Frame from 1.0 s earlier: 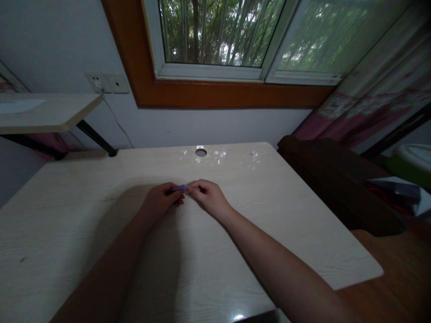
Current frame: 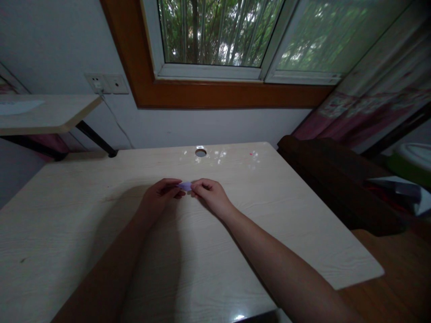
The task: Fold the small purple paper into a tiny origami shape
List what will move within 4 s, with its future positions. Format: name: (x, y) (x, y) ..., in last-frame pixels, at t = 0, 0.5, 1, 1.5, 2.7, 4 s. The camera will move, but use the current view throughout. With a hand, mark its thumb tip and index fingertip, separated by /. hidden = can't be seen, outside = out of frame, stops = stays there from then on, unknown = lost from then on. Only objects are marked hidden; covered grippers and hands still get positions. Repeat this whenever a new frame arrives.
left hand: (180, 188)/(180, 183) (182, 189)/(182, 187) (182, 188)/(182, 187) (182, 191)/(183, 188) (184, 191)/(183, 191) (186, 193)/(185, 195)

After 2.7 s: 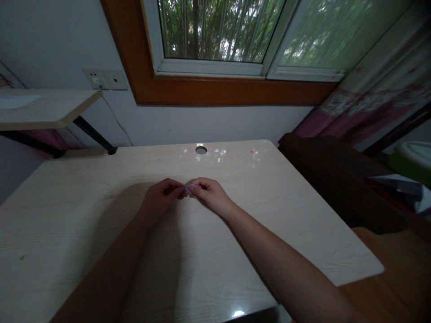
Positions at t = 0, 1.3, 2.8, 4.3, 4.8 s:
small folded purple paper: (188, 188) (191, 189) (180, 185) (181, 191) (182, 191)
right hand: (189, 187)/(188, 191) (189, 190)/(187, 193) (188, 194)/(184, 197) stops

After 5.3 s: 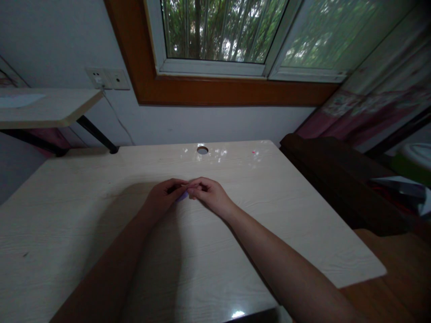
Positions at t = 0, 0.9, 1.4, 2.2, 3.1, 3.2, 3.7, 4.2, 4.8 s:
small folded purple paper: (184, 193) (186, 187) (185, 188) (188, 185) (188, 183) (188, 182) (190, 182) (190, 181) (192, 185)
right hand: (190, 191)/(188, 188) (190, 193)/(187, 182) (190, 192)/(188, 183) (191, 188)/(190, 185) (192, 188)/(189, 187) (193, 187)/(190, 187) (192, 187)/(189, 185) (193, 187)/(193, 176) (191, 188)/(193, 178)

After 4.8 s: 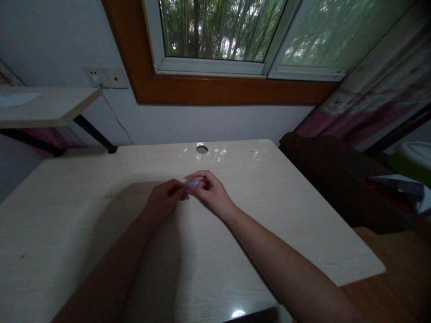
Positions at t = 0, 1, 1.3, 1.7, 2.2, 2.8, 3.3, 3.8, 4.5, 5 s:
right hand: (191, 188)/(192, 178) (196, 182)/(201, 173) (197, 181)/(201, 172) (196, 181)/(198, 175) (198, 179)/(200, 173) (196, 182)/(197, 175) (190, 189)/(188, 183) (190, 189)/(187, 183) (190, 190)/(187, 181) (190, 190)/(186, 188)

